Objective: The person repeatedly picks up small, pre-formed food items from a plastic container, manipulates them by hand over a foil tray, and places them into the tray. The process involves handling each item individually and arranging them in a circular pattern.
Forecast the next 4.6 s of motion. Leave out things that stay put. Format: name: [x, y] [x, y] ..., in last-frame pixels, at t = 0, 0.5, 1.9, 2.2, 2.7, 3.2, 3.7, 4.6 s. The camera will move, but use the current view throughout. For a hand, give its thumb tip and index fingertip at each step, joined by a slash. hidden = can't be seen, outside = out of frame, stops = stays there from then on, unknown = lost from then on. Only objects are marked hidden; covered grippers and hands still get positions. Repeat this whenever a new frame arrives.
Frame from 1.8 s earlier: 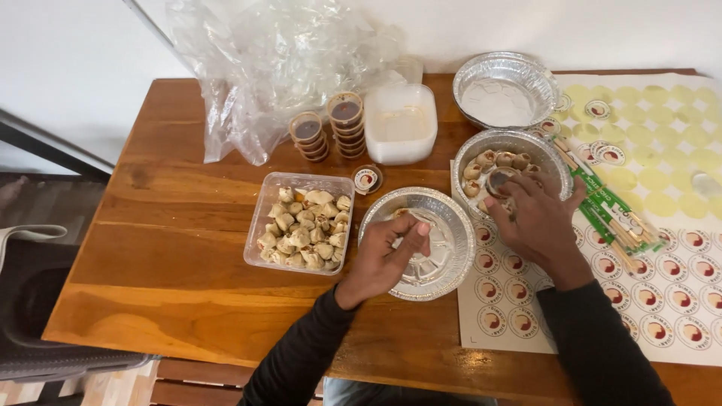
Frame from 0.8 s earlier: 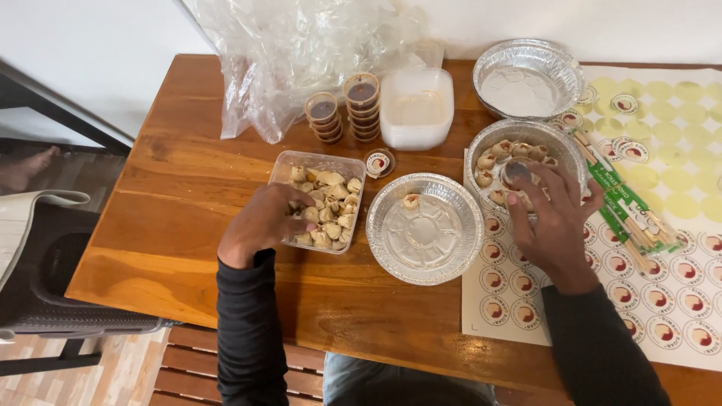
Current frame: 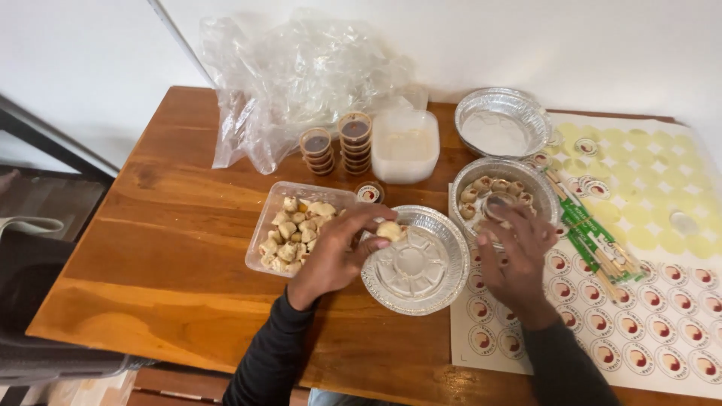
small dumpling with reddish filling: [390, 231] [434, 235] [438, 245] [437, 246] [433, 252] [423, 246] [422, 247] [425, 257]
left hand: [387, 242]/[393, 216] [439, 246]/[436, 226] [437, 254]/[433, 230] [434, 253]/[433, 234] [440, 261]/[437, 235] [435, 255]/[427, 236] [435, 256]/[422, 237] [442, 264]/[422, 247]
right hand: [481, 231]/[478, 223] [442, 246]/[439, 224] [442, 259]/[448, 240] [444, 258]/[446, 238] [439, 263]/[449, 234] [452, 259]/[451, 230] [453, 263]/[448, 231] [435, 264]/[431, 247]

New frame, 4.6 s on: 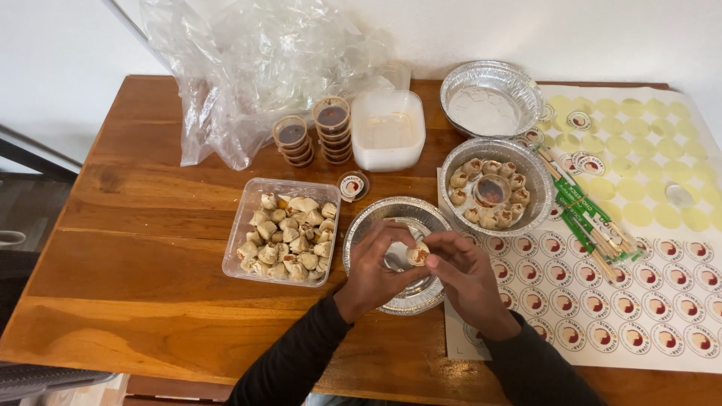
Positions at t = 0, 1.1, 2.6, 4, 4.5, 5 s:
small dumpling with reddish filling: [417, 255] [417, 250] [399, 228] [411, 234] hidden hidden
left hand: [436, 263]/[413, 247] [433, 257]/[411, 244] [413, 233]/[388, 224] [410, 238]/[417, 227] [403, 229]/[421, 216] [412, 242]/[414, 231]
right hand: [428, 261]/[423, 242] [444, 255]/[427, 236] [475, 229]/[476, 210] [432, 247]/[434, 226] [429, 252]/[430, 229] [427, 253]/[428, 228]

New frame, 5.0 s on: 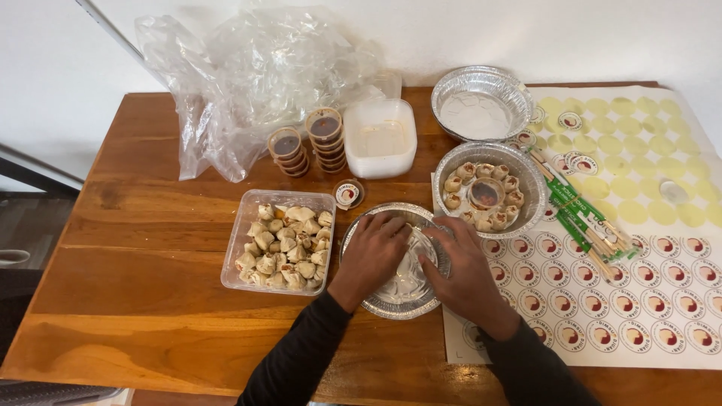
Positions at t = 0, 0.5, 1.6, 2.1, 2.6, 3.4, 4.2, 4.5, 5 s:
small dumpling with reddish filling: hidden hidden hidden hidden hidden hidden [392, 233] [419, 241] [420, 254]
left hand: [406, 245]/[408, 234] [405, 244]/[410, 236] [282, 241]/[289, 232] [280, 256]/[284, 239] [273, 234]/[281, 225] [279, 239]/[289, 226] [380, 239]/[383, 219] [416, 252]/[417, 243] [415, 261]/[419, 258]
right hand: [421, 256]/[420, 231] [421, 257]/[420, 230] [420, 260]/[420, 234] [420, 261]/[419, 234] [418, 261]/[418, 234] [418, 261]/[418, 236] [427, 253]/[429, 231] [440, 247]/[428, 231] [425, 258]/[423, 242]

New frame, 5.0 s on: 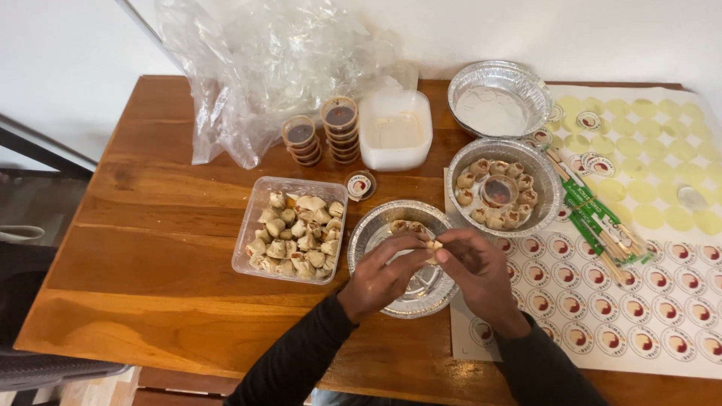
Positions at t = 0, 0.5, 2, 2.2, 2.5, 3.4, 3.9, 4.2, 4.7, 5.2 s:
small dumpling with reddish filling: [433, 250] [433, 244] [429, 257] [426, 258] [426, 263] [431, 253] [429, 253] [426, 245] [427, 246] [422, 256]
left hand: [429, 258]/[434, 254] [432, 253]/[424, 238] [428, 262]/[426, 241] [423, 260]/[422, 243] [421, 258]/[422, 246] [419, 260]/[425, 241] [421, 255]/[422, 240] [426, 258]/[425, 234] [420, 254]/[426, 237] [410, 248]/[416, 250]
right hand: [437, 254]/[435, 238] [433, 256]/[445, 235] [435, 262]/[432, 242] [433, 265]/[427, 247] [434, 267]/[426, 249] [442, 257]/[429, 241] [439, 254]/[427, 241] [441, 250]/[431, 235] [430, 261]/[429, 240] [428, 266]/[423, 246]

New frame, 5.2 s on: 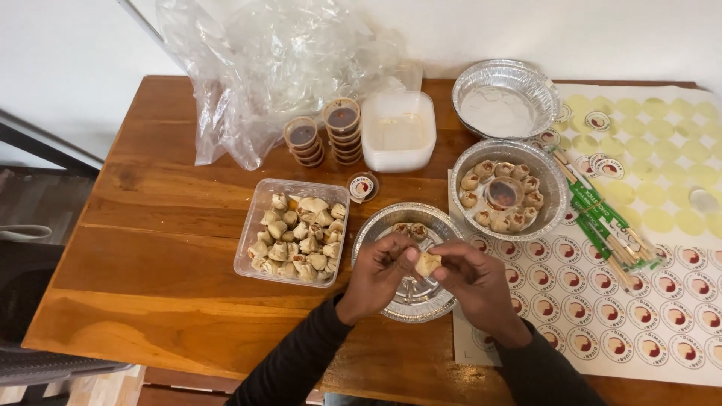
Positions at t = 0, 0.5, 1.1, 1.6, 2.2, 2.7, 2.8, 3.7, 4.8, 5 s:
small dumpling with reddish filling: [428, 264] [429, 266] [430, 270] [428, 269] [429, 270] [428, 269] [430, 266] [425, 247] [419, 259] [419, 263]
left hand: [415, 256]/[421, 258] [424, 261]/[427, 249] [434, 282]/[430, 258] [436, 286]/[427, 260] [422, 258]/[428, 255] [417, 253]/[426, 253] [425, 257]/[430, 246] [423, 261]/[420, 236] [433, 268]/[418, 251] [435, 269]/[422, 254]
right hand: [433, 273]/[428, 253] [437, 269]/[432, 250] [439, 267]/[431, 251] [437, 266]/[427, 252] [439, 268]/[430, 254] [438, 265]/[430, 250] [438, 265]/[430, 248] [438, 267]/[442, 241] [423, 281]/[428, 261] [417, 284]/[423, 262]

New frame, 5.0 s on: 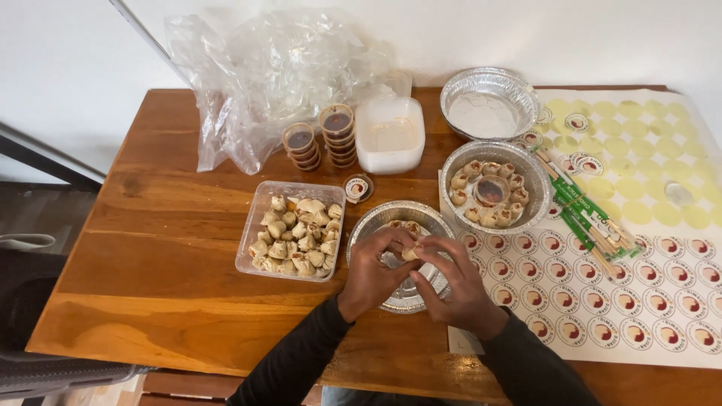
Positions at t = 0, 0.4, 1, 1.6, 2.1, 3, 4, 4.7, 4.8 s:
small dumpling with reddish filling: [411, 253] [411, 252] [411, 250] [410, 249] [418, 248] stops
right hand: [409, 272]/[413, 249] [410, 275]/[416, 250] [413, 273]/[420, 251] [415, 271]/[425, 247] [416, 256]/[418, 236] [428, 255]/[425, 237] [428, 255]/[432, 233] [424, 259]/[435, 248] [424, 259]/[435, 248]

